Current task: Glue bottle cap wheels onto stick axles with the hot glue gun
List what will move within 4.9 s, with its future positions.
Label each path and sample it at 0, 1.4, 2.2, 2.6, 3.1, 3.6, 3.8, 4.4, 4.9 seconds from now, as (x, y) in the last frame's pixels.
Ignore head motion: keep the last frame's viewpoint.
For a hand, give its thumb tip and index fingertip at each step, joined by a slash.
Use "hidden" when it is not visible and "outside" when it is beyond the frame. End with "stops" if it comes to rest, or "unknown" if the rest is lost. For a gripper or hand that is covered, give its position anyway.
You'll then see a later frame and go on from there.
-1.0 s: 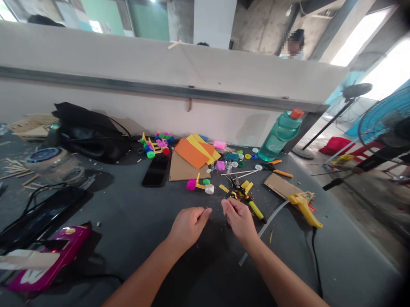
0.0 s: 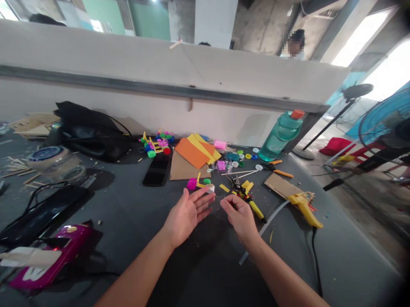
left hand: (189, 188)/(210, 188) (193, 191)/(213, 190) (192, 191)/(211, 190) (215, 208)/(215, 215) (210, 208)/(212, 210) (204, 199)/(205, 205) (207, 203)/(206, 204) (204, 200)/(204, 203) (207, 205)/(206, 204)

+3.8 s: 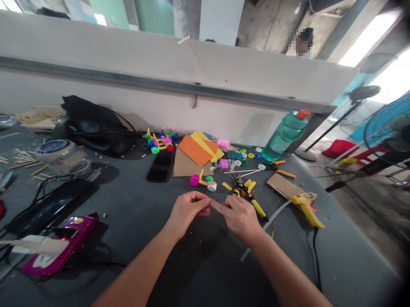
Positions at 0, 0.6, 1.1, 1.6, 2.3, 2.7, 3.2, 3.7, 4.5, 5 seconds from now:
left hand: (211, 200)/(209, 201) (207, 196)/(208, 200) (211, 201)/(210, 201) (209, 200)/(209, 204) (208, 197)/(207, 199) (209, 202)/(207, 204) (217, 213)/(216, 212) (194, 185)/(212, 185) (187, 183)/(206, 179) (197, 187)/(211, 184)
right hand: (223, 205)/(209, 200) (224, 206)/(208, 200) (224, 207)/(208, 202) (224, 208)/(208, 205) (225, 207)/(209, 201) (223, 209)/(207, 204) (229, 202)/(225, 189) (224, 204)/(220, 200) (222, 202)/(222, 208) (224, 200)/(224, 207)

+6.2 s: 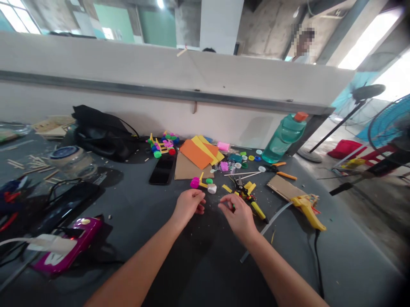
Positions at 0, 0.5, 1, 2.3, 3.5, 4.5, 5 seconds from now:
left hand: (205, 194)/(206, 198) (208, 193)/(208, 197) (206, 202)/(206, 207) (209, 199)/(206, 211) (209, 206)/(209, 212) (210, 206)/(212, 208) (208, 205)/(204, 215)
right hand: (222, 204)/(222, 203) (221, 204)/(218, 195) (220, 207)/(210, 192) (222, 204)/(215, 202) (216, 208)/(211, 209) (217, 210)/(211, 209) (220, 208)/(213, 205)

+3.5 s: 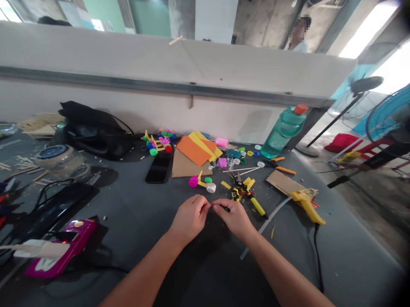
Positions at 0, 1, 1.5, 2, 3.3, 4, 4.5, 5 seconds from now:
small green clay piece: (227, 209) (226, 209) (229, 207) (232, 204) hidden hidden hidden (217, 204)
left hand: (207, 204)/(208, 210) (208, 204)/(210, 206) (206, 203)/(203, 213) (204, 201)/(208, 201) (227, 232)/(223, 207) (212, 210)/(206, 219) (207, 208)/(218, 202) (213, 201)/(216, 206)
right hand: (215, 206)/(209, 207) (216, 208)/(209, 207) (218, 205)/(212, 202) (222, 201)/(216, 198) (262, 184)/(261, 173) (235, 190)/(234, 186) (224, 196)/(222, 195) (217, 206)/(214, 204)

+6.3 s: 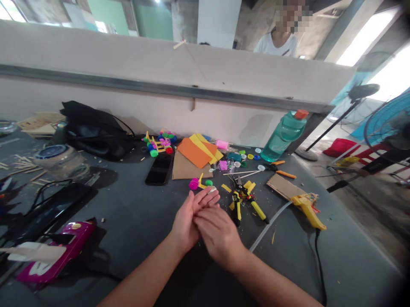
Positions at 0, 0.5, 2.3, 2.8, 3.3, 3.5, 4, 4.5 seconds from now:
left hand: (193, 190)/(210, 188) (189, 191)/(209, 187) (148, 180)/(171, 168) unknown
right hand: (203, 225)/(192, 216) (179, 284)/(186, 215) (141, 249)/(152, 192) (145, 232)/(159, 183) (154, 220)/(169, 175) (145, 240)/(159, 186) (148, 233)/(157, 187) (192, 198)/(188, 196)

